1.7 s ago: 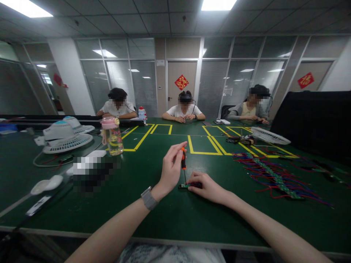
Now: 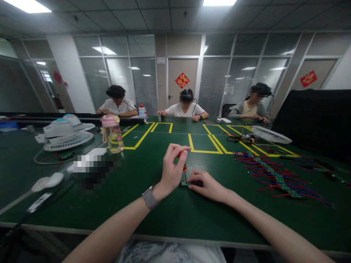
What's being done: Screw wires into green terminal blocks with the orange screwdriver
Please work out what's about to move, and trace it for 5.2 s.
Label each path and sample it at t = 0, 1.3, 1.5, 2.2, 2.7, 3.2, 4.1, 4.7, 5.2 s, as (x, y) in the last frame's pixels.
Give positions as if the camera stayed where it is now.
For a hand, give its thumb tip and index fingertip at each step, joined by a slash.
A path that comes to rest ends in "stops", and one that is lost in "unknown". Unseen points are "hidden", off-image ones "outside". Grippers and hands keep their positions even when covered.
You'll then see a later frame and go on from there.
left hand: (185, 152)/(191, 149) (182, 150)/(189, 142) (188, 152)/(189, 143) (189, 153)/(192, 145) (187, 153)/(192, 146) (190, 155)/(193, 145) (188, 153)/(194, 144) (186, 151)/(189, 146) (187, 151)/(188, 146)

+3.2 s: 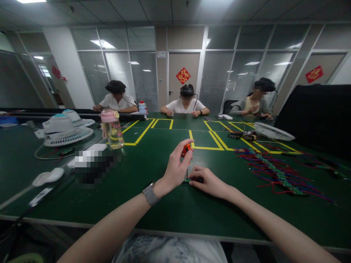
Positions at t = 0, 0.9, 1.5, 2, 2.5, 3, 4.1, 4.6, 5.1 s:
orange screwdriver: (187, 155) (188, 156) (183, 156) (183, 156) (182, 156) (180, 154) (182, 174) (183, 174) (179, 171)
left hand: (191, 151)/(195, 141) (189, 149)/(195, 140) (187, 147)/(190, 142) (188, 147)/(189, 142) (186, 146)/(188, 141) (185, 145)/(182, 137) (184, 183)/(185, 179) (184, 183)/(184, 181) (185, 184)/(185, 175)
right hand: (190, 183)/(186, 183) (190, 182)/(187, 182) (190, 183)/(186, 181) (190, 182)/(186, 181) (191, 182)/(189, 180) (191, 182)/(188, 183) (190, 180)/(188, 184) (190, 179)/(188, 183) (191, 175)/(189, 178)

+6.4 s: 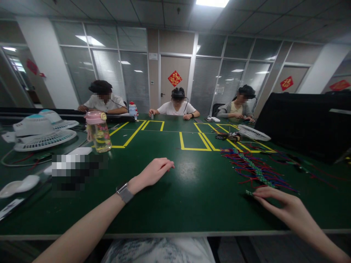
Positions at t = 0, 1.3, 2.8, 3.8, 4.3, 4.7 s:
small circuit board with green terminal blocks: (251, 194) (252, 198) hidden (265, 193) hidden hidden
left hand: (173, 162)/(174, 170) (174, 164)/(174, 171) (174, 167)/(174, 173) stops
right hand: (256, 198)/(254, 197) (258, 205)/(259, 207) unknown

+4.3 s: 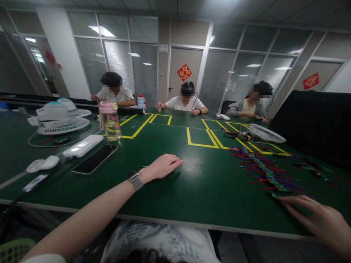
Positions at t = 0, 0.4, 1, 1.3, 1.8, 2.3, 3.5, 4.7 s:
small circuit board with green terminal blocks: hidden hidden hidden (276, 195) (276, 195) (277, 196) (283, 200) hidden

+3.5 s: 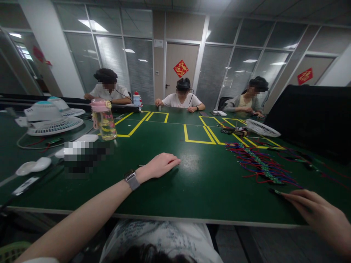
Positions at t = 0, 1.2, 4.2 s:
right hand: (291, 203)/(281, 199) (285, 219)/(264, 202) unknown

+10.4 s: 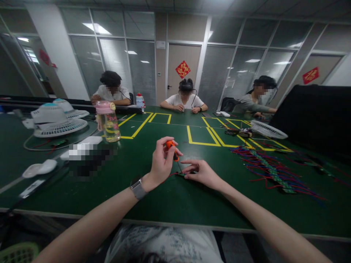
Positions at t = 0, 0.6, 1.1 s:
left hand: (174, 147)/(173, 140) (176, 148)/(175, 141) (183, 147)/(186, 138)

